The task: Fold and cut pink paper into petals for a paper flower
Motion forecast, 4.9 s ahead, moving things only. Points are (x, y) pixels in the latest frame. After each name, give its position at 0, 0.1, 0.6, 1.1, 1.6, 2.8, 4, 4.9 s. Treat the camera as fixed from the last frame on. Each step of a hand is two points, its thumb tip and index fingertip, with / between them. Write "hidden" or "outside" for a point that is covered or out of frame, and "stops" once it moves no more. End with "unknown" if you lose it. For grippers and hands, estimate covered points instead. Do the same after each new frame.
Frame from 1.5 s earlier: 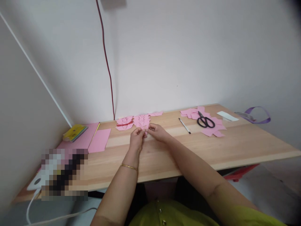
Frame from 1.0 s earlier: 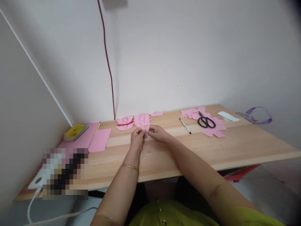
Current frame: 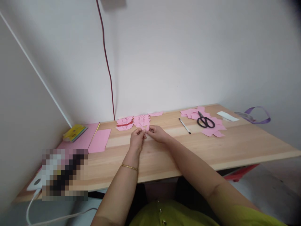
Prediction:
left hand: (146, 129)/(144, 132) (146, 130)/(144, 133) (143, 128)/(142, 131) (145, 129)/(143, 131) (146, 129)/(144, 131) (149, 131)/(149, 132) (148, 134)/(150, 135) (148, 130)/(146, 132)
right hand: (146, 132)/(147, 134) (146, 132)/(147, 134) (146, 133)/(147, 135) (146, 132)/(148, 134) (147, 130)/(149, 131) (146, 131)/(147, 131) (149, 126)/(149, 128) (146, 130)/(147, 130)

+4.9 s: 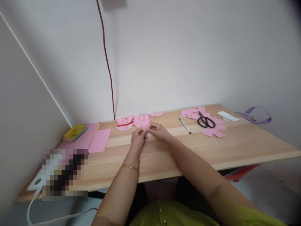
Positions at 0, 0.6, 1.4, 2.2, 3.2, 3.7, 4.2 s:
right hand: (147, 130)/(148, 130) (147, 129)/(148, 130) (147, 130)/(148, 130) (147, 130)/(148, 132) (146, 134)/(148, 137) stops

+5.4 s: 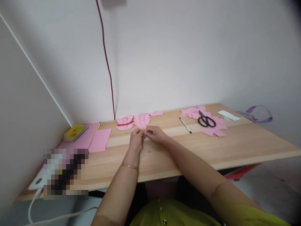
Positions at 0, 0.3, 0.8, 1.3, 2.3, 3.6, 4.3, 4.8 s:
right hand: (146, 134)/(149, 136) (145, 134)/(148, 137) (146, 132)/(148, 136) (146, 133)/(147, 136) (146, 132)/(147, 135) (148, 129)/(150, 130) (147, 130)/(147, 130) (147, 130)/(147, 130)

